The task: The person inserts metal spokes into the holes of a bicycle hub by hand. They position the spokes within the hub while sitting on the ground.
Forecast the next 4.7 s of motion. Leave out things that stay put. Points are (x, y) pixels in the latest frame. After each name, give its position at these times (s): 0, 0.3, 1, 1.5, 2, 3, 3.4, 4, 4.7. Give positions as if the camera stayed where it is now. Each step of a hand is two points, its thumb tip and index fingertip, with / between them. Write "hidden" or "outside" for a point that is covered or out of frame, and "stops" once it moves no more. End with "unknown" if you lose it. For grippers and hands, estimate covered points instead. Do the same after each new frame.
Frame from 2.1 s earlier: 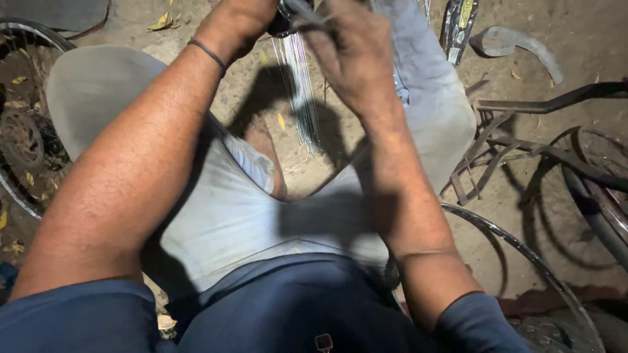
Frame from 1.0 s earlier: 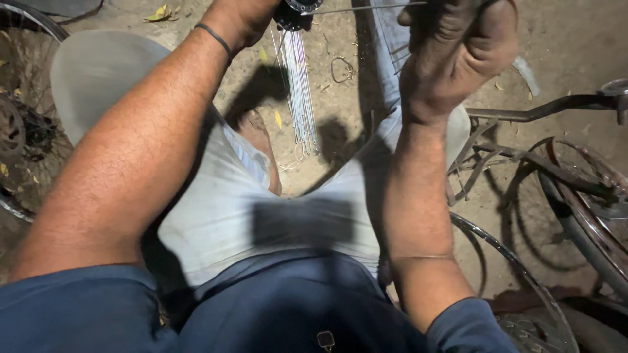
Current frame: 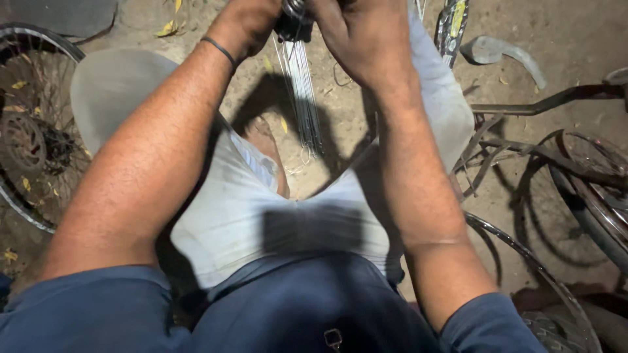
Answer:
black bicycle hub: (293, 19) (289, 19) (282, 16) (284, 10) (289, 14) (277, 12) (278, 14) (283, 20) hidden
bunch of metal spokes: (393, 22) (374, 27) (450, 23) (433, 8) (437, 4) outside (441, 1) (290, 9) outside
left hand: outside/(282, 12) outside/(284, 9) outside/(284, 6) outside/(284, 4) outside/(282, 2) outside outside outside unknown
right hand: outside/(333, 6) (364, 34)/(351, 44) (432, 26)/(411, 24) (404, 7)/(388, 9) unknown

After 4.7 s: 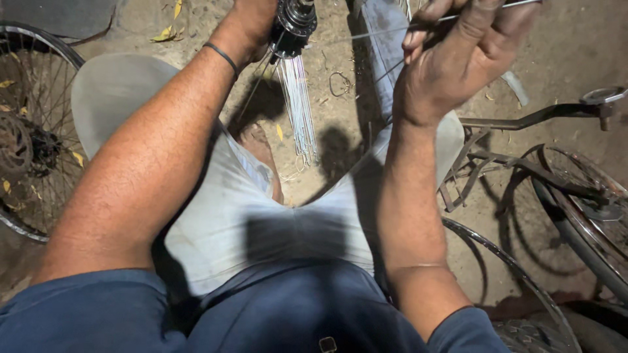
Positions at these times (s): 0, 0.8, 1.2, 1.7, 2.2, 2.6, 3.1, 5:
black bicycle hub: hidden hidden hidden hidden hidden (296, 27) (291, 26) outside
bunch of metal spokes: (451, 18) hidden hidden (410, 9) (350, 24) hidden hidden hidden
right hand: outside (311, 1)/(331, 2) outside (476, 0)/outside outside (320, 59)/(328, 41) (302, 80)/(309, 65) outside

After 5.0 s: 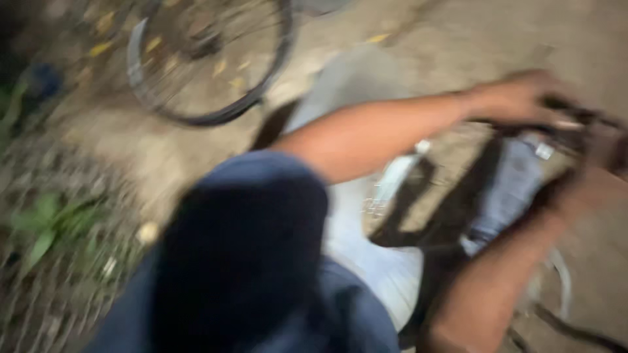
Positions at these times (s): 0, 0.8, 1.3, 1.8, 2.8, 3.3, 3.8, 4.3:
black bicycle hub: (569, 118) (517, 93) (485, 78) (496, 99) (497, 126) (489, 128) (481, 139) (474, 135)
bunch of metal spokes: hidden hidden (400, 179) (506, 194) (572, 247) (579, 243) (526, 162) (514, 186)
right hand: (515, 112)/(527, 102) (381, 167)/(386, 167) (424, 168)/(418, 157) (492, 190)/(496, 190) (582, 244)/(587, 242) (579, 234)/(585, 231) (505, 162)/(519, 160) (513, 178)/(519, 172)

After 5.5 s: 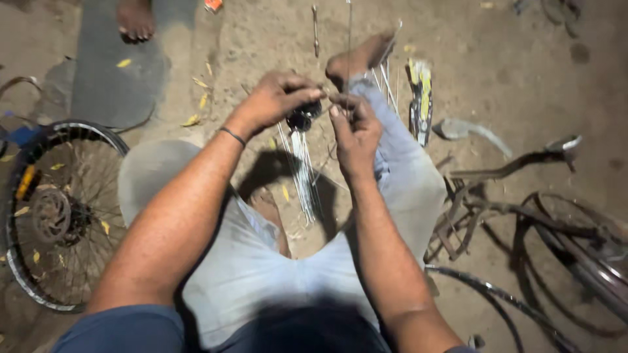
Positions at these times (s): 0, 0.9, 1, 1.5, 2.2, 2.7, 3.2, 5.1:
black bicycle hub: (303, 113) (305, 105) (306, 105) (304, 110) (306, 124) (303, 103) (302, 99) (298, 97)
bunch of metal spokes: (343, 98) (363, 102) (376, 102) (425, 104) (343, 78) (378, 98) (391, 104) (395, 111)
left hand: (317, 97)/(319, 94) (316, 86)/(318, 88) (316, 86)/(319, 88) (315, 91)/(319, 92) (318, 108)/(322, 107) (316, 92)/(318, 88) (313, 82)/(319, 81) (309, 71)/(316, 75)
right hand: (334, 112)/(336, 103) (356, 101)/(353, 89) (373, 99)/(369, 88) (415, 103)/(409, 96) (326, 109)/(332, 93) (367, 101)/(356, 96) (385, 100)/(380, 99) (403, 109)/(401, 98)

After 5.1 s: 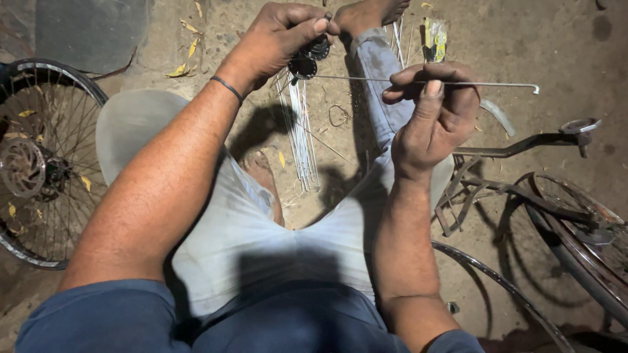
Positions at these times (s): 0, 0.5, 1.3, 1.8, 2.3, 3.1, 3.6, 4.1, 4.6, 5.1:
black bicycle hub: (309, 56) (300, 48) (307, 37) (292, 46) (285, 41) (286, 55) (299, 71) (302, 72) (299, 79) (299, 73)
bunch of metal spokes: hidden hidden hidden (312, 109) (344, 47) (365, 140) (406, 136) (435, 104) (413, 110) (470, 103)
left hand: (325, 24)/(332, 30) (310, 27)/(310, 33) (319, 10)/(323, 5) (307, 21)/(316, 23) (290, 11)/(299, 14) (294, 23)/(300, 19) (301, 26)/(312, 23) (315, 47)/(324, 43) (311, 46)/(319, 42) (313, 41)/(322, 37)

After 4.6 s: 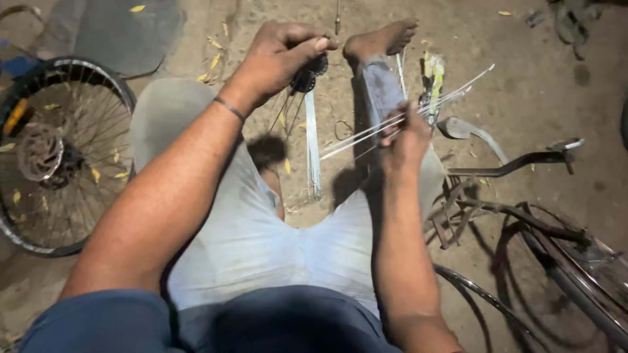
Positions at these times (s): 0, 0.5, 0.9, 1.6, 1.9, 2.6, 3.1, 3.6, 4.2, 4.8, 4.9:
black bicycle hub: (308, 72) (308, 66) (305, 71) (308, 67) (309, 69) (311, 72) (308, 77) (302, 68) (302, 65) (298, 64) (295, 68)
bunch of metal spokes: (410, 115) (464, 97) (460, 102) (479, 92) (479, 92) (354, 48) (340, 43) (436, 82) (434, 85) (420, 88) (408, 93)
left hand: (321, 40)/(328, 39) (323, 35)/(331, 35) (322, 39)/(329, 43) (322, 39)/(329, 41) (324, 42)/(332, 42) (327, 48)/(335, 48) (322, 53)/(327, 58) (311, 36)/(320, 48) (308, 32)/(318, 47) (298, 25)/(308, 41) (302, 31)/(310, 47)
right hand: (411, 98)/(396, 103) (477, 89)/(460, 87) (464, 91)/(449, 88) (466, 81)/(459, 76) (464, 83)/(456, 79) (349, 59)/(347, 50) (345, 69)/(343, 51) (433, 73)/(421, 65) (428, 78)/(416, 68) (405, 78)/(398, 72) (387, 81)/(380, 77)

